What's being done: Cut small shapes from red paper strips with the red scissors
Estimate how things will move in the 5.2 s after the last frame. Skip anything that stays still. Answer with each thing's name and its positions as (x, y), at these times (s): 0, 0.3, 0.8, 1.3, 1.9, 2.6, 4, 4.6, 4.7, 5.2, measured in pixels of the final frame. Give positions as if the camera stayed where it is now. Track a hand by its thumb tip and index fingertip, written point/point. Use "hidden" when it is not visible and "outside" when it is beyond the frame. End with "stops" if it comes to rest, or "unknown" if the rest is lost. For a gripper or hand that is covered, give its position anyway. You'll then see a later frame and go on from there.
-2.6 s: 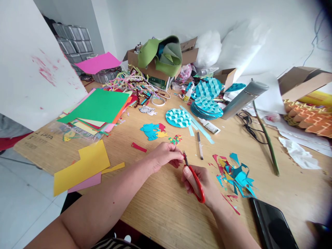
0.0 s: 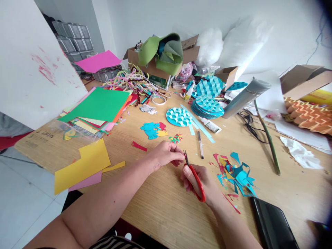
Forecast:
red-handled scissors: (193, 173) (194, 173) (194, 173) (200, 170) (205, 163) (197, 176) (203, 168) (193, 172) stops
small red paper strip: (184, 156) (184, 155) (184, 154) (176, 154) (170, 157) (185, 155) (188, 159) (185, 147) stops
left hand: (186, 158)/(184, 158) (186, 158)/(184, 158) (186, 158)/(184, 158) (178, 154)/(177, 156) (168, 154)/(166, 156) (190, 159)/(189, 157) (192, 160)/(188, 159) (187, 149)/(183, 148) (188, 151)/(183, 149) (189, 155)/(186, 155)
right hand: (178, 169)/(183, 181) (178, 169)/(185, 182) (178, 169)/(187, 183) (184, 162)/(193, 178) (191, 159)/(196, 176) (191, 166)/(187, 185) (186, 162)/(189, 161) (182, 167)/(184, 179) (178, 171)/(181, 180) (179, 168)/(184, 181)

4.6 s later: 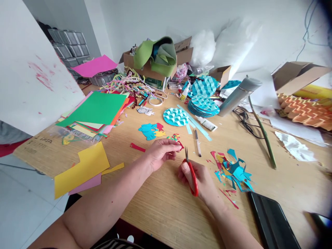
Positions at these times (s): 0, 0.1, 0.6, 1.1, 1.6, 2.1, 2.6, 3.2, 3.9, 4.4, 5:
left hand: (183, 148)/(180, 147) (184, 149)/(180, 148) (185, 153)/(183, 153) (186, 155)/(183, 155) (185, 155)/(182, 155) (185, 154)/(182, 155) (184, 156)/(182, 156) stops

